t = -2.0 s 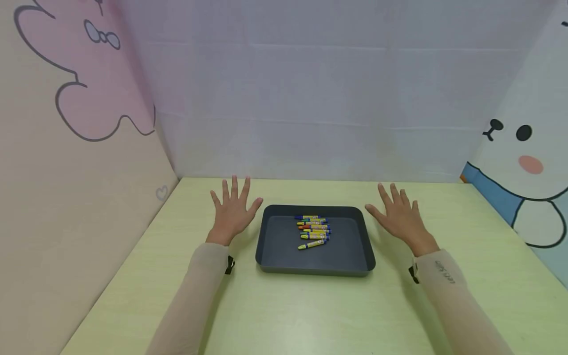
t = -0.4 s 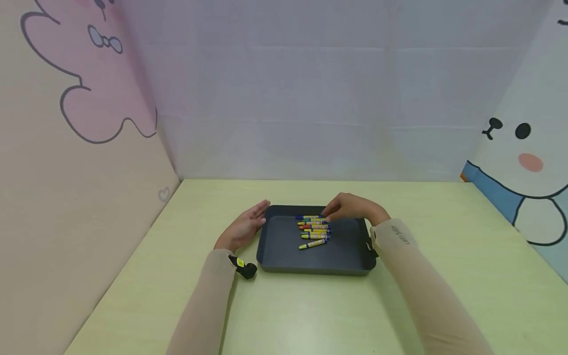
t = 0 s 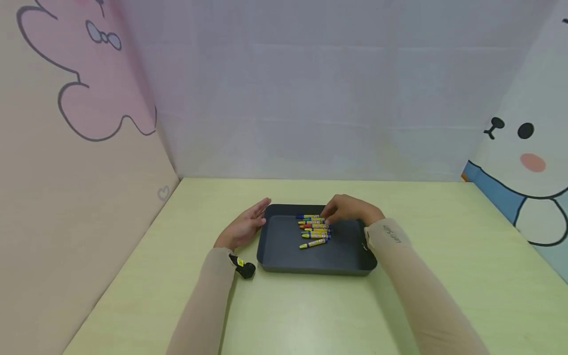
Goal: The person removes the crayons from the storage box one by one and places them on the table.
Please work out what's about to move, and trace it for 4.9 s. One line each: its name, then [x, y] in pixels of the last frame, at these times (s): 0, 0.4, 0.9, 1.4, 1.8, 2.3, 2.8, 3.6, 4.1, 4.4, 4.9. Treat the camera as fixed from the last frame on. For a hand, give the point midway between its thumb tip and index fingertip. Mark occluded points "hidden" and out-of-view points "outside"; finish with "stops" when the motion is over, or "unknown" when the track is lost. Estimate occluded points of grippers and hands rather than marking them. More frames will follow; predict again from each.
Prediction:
red crayon with yellow wrapper: [317, 226] [315, 225] [316, 225] [316, 226] [316, 225] [317, 228] [322, 225] [348, 212] [365, 209] [375, 210] [381, 212]
right hand: [322, 220] [319, 223] [321, 227] [320, 227] [320, 226] [322, 227] [325, 225] [354, 213] [371, 211] [380, 213] [387, 215]

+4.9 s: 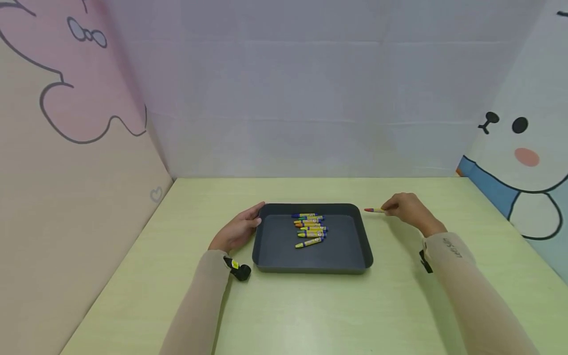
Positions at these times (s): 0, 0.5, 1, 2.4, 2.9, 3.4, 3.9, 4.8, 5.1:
right hand: [383, 212] [383, 213] [382, 214] [383, 211] [376, 208] [356, 205] [334, 215] [322, 228] [316, 231]

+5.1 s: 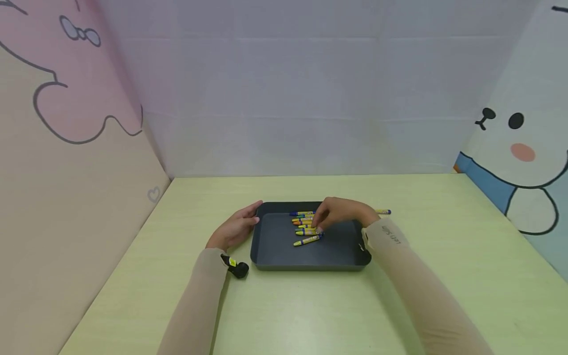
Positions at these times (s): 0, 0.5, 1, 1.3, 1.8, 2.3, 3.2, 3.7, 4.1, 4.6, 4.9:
pale yellow crayon: [307, 240] [307, 240] [306, 240] [306, 240] [306, 240] [307, 239] [315, 224] [333, 212] [348, 208] [362, 205] [368, 207]
right hand: [314, 230] [313, 236] [312, 241] [311, 241] [312, 242] [312, 240] [321, 225] [338, 214] [353, 210] [368, 208] [374, 209]

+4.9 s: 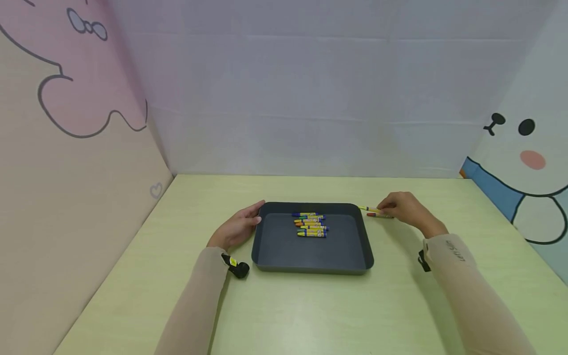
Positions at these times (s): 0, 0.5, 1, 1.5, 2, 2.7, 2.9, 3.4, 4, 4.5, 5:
pale yellow crayon: [372, 210] [381, 216] stops
right hand: [378, 212] [385, 217] [386, 219] [386, 220] [386, 220] [386, 217] [386, 214] [376, 207] [356, 204] [338, 207] [326, 214]

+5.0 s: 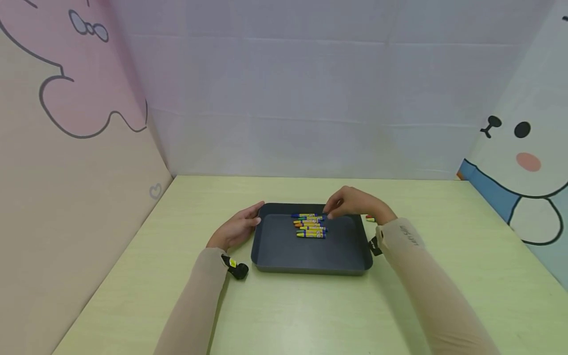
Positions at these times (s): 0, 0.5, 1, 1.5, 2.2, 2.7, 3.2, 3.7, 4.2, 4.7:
lime yellow crayon: [311, 235] [311, 235] [311, 235] [311, 235] [310, 236] [311, 235] [314, 230] [323, 225] [337, 220] [348, 217]
right hand: [325, 215] [319, 224] [318, 232] [319, 235] [318, 238] [317, 236] [321, 232] [331, 227] [343, 223] [354, 220]

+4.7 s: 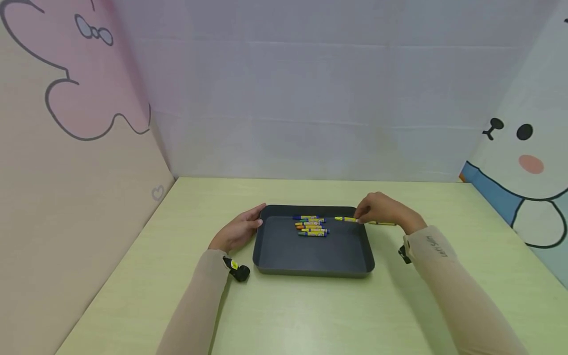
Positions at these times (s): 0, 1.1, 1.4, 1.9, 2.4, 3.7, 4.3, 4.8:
lime yellow crayon: [349, 219] [370, 217] [376, 219] [381, 222] stops
right hand: [356, 222] [377, 219] [384, 220] [388, 223] [388, 225] [370, 210] [349, 210] [334, 214]

